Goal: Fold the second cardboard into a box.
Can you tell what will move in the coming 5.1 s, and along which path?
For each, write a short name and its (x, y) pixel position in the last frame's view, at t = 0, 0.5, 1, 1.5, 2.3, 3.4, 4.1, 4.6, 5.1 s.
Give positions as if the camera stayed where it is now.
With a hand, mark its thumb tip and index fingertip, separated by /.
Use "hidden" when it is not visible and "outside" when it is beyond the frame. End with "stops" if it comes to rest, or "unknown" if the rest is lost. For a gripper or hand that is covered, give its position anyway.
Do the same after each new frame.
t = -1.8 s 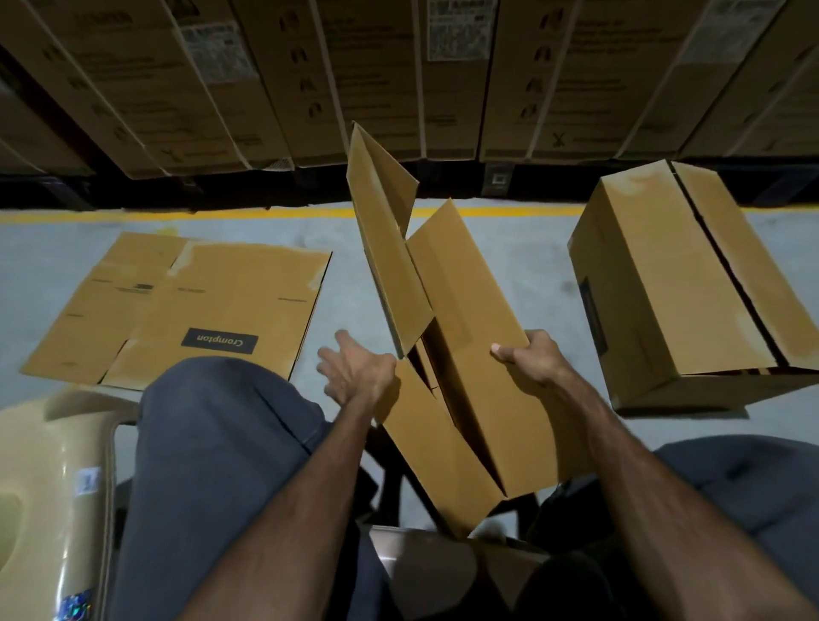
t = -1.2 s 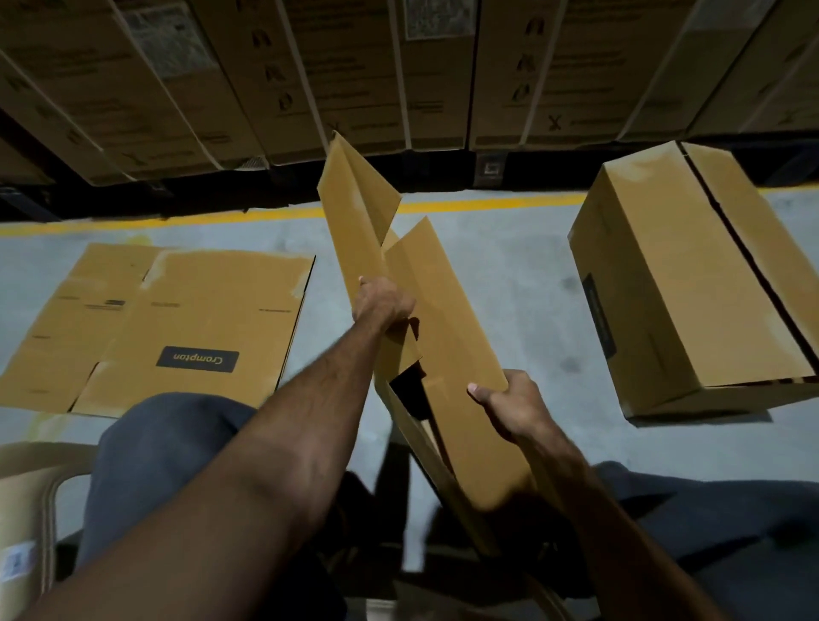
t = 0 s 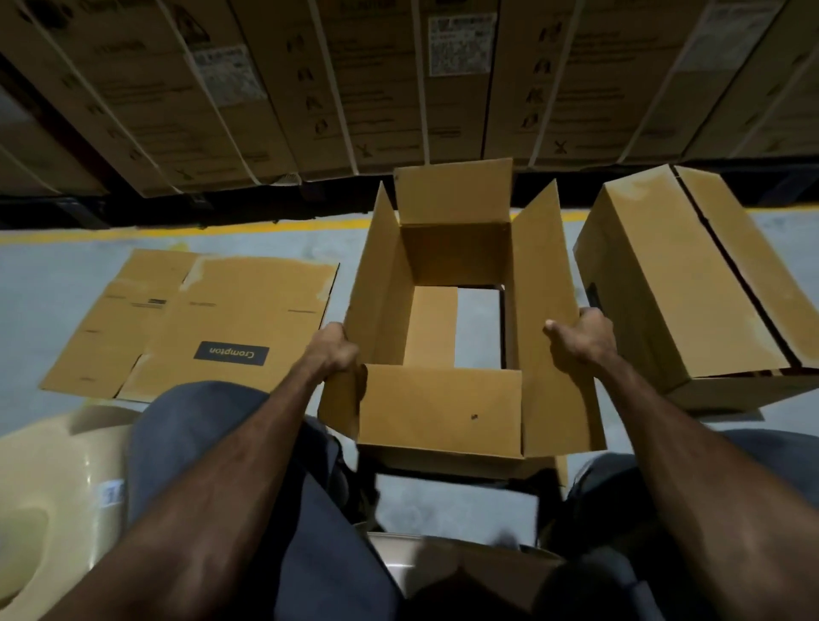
brown cardboard box: (457, 327) (467, 327) (470, 327) (465, 327) (456, 334) (443, 332) (486, 341) (490, 345) (463, 341)
left hand: (349, 351)/(351, 347) (364, 341)/(355, 331) (353, 348)/(336, 343) (362, 355)/(336, 313) (378, 322)/(376, 295) (380, 275)/(363, 253) (440, 334)/(439, 323) (436, 369)/(444, 337) (438, 377)/(439, 327)
right hand: (548, 321)/(563, 325) (569, 330)/(584, 333) (577, 338)/(592, 342) (563, 348)/(589, 321) (448, 447)/(456, 409) (445, 241)/(446, 241) (478, 280)/(481, 255) (583, 311)/(619, 292) (478, 379)/(480, 343)

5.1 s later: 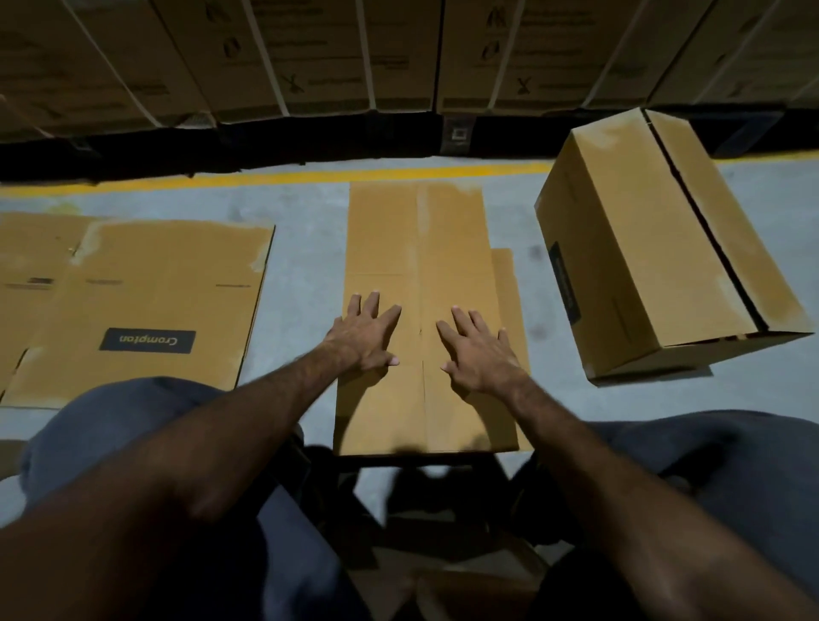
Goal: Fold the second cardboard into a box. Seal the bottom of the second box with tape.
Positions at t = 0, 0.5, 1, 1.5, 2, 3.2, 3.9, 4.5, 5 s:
brown cardboard box: (424, 320) (423, 317) (423, 316) (423, 317) (426, 342) stops
roll of clear tape: hidden hidden hidden hidden outside outside outside (365, 408) (425, 477)
blue-handled scissors: hidden hidden hidden hidden hidden outside outside (445, 364) (493, 471)
left hand: (397, 363)/(395, 304) (412, 357)/(382, 301) (413, 364)/(368, 301) (414, 367)/(374, 302) (378, 346)/(356, 312) outside outside (363, 412)/(359, 366) (430, 480)/(440, 442)
right hand: (442, 363)/(442, 320) (442, 356)/(456, 309) (443, 352)/(473, 306) (442, 352)/(468, 304) (432, 336)/(447, 314) outside outside (407, 444)/(408, 421) (462, 472)/(473, 470)

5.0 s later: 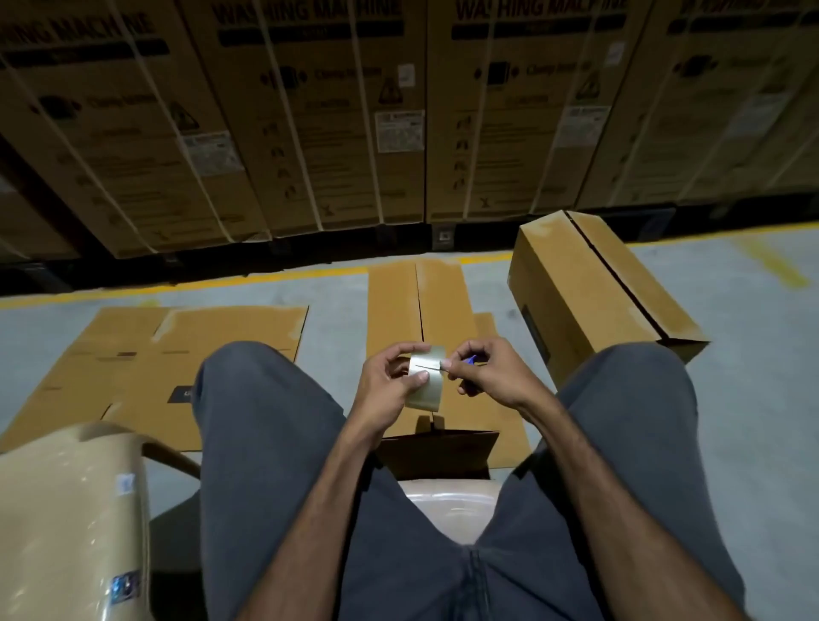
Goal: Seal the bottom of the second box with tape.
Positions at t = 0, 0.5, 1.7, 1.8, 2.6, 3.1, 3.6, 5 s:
roll of clear tape: (425, 380) (418, 378) (413, 377) (412, 379) (406, 382) (410, 375) (410, 364) (417, 291)
blue-handled scissors: (458, 364) (445, 369) (427, 358) (426, 358) (436, 365) (467, 340) (456, 345) (434, 297)
left hand: (427, 374)/(430, 350) (418, 368)/(422, 352) (411, 361)/(421, 348) (410, 362)/(417, 351) (412, 360)/(410, 361) (412, 352)/(410, 353) (403, 327)/(400, 328) (410, 252)/(412, 255)
right hand: (442, 362)/(449, 368) (432, 377)/(439, 381) (433, 358)/(433, 350) (434, 357)/(431, 347) (423, 369)/(429, 374) (458, 338)/(464, 350) (453, 320)/(437, 337) (409, 298)/(415, 291)

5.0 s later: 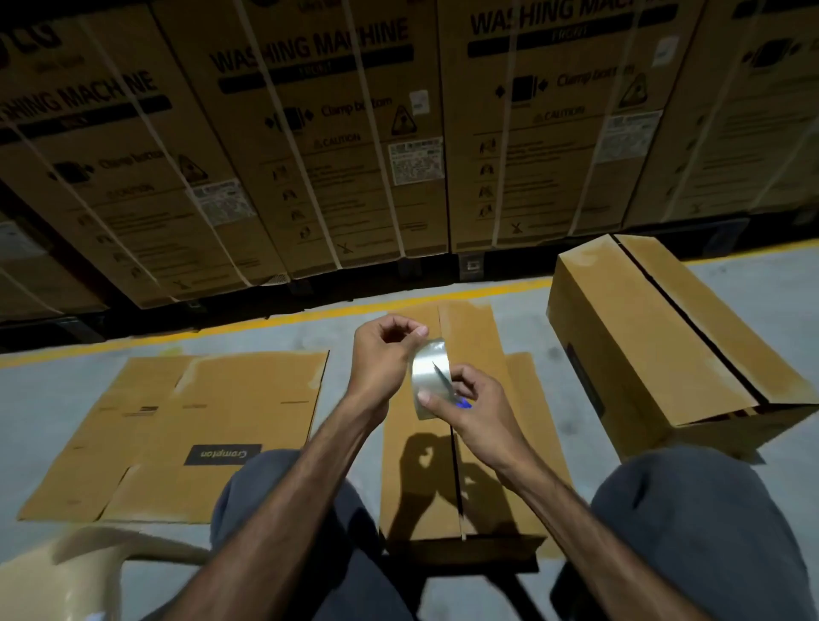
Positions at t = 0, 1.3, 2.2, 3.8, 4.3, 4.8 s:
roll of clear tape: (433, 379) (437, 298) (439, 307) hidden hidden (456, 445)
blue-handled scissors: (453, 392) (442, 298) (442, 306) hidden hidden (466, 448)
left hand: (421, 330)/(424, 335) (438, 291)/(437, 292) (440, 313)/(436, 314) (441, 305)/(427, 305) (441, 306)/(433, 312) (443, 303)/(431, 315)
right hand: (420, 396)/(428, 382) (430, 293)/(430, 308) (431, 294)/(434, 310) unknown

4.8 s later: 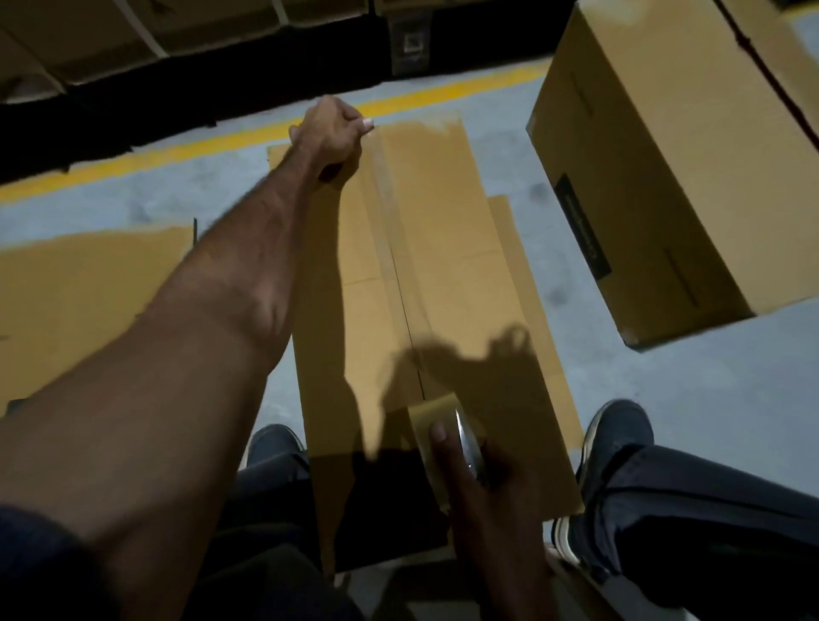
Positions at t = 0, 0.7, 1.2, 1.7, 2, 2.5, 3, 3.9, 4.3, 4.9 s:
brown cardboard box: (416, 333) (404, 314) (404, 307) (417, 239) (419, 239) (420, 236) (420, 236) (428, 242) stops
roll of clear tape: (447, 446) (462, 473) (457, 490) (459, 386) (472, 405) (474, 439) (482, 477) (458, 486) (471, 482) (466, 478)
left hand: (373, 118)/(354, 145) (335, 305)/(280, 306) (335, 468)/(323, 513) (358, 358)/(345, 401) (357, 351)/(342, 393) (354, 348)/(342, 389) (353, 349)/(345, 388) (348, 343)/(338, 371) stops
right hand: (440, 429)/(442, 474) (449, 442)/(471, 514) (444, 466)/(454, 501) (448, 353)/(465, 393) (465, 372)/(492, 420) (466, 405)/(472, 451) (479, 447)/(484, 498) (456, 454)/(455, 494) (465, 452)/(464, 500) (458, 449)/(459, 495)

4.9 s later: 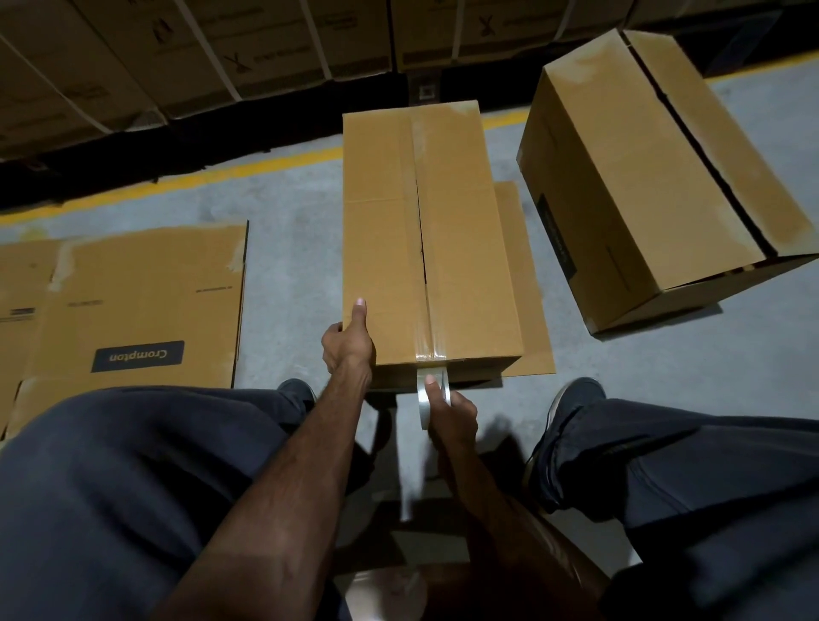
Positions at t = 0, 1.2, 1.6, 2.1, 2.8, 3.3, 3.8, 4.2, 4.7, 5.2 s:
roll of clear tape: (434, 397) (440, 427) (437, 425) (436, 402) (435, 414) (436, 421) (438, 425) stops
blue-handled scissors: hidden (463, 396) (460, 415) (486, 380) (481, 387) (471, 387) (468, 385) (464, 384) (468, 382) (472, 387)
left hand: (356, 297)/(346, 325) (455, 373)/(462, 377) (446, 384)/(449, 393) (428, 381)/(401, 372) (443, 381)/(423, 377) (447, 391)/(439, 390) (450, 390)/(442, 393) (447, 394)/(441, 395) (442, 393)/(440, 393) (440, 394)/(439, 395)
right hand: (429, 376)/(429, 409) (447, 406)/(450, 389) (462, 427)/(479, 432) (504, 400)/(515, 401) (489, 403)/(507, 391) (479, 404)/(495, 398) (477, 394)/(492, 394) (476, 396)/(492, 393) (483, 393)/(496, 384) (488, 390)/(496, 381)

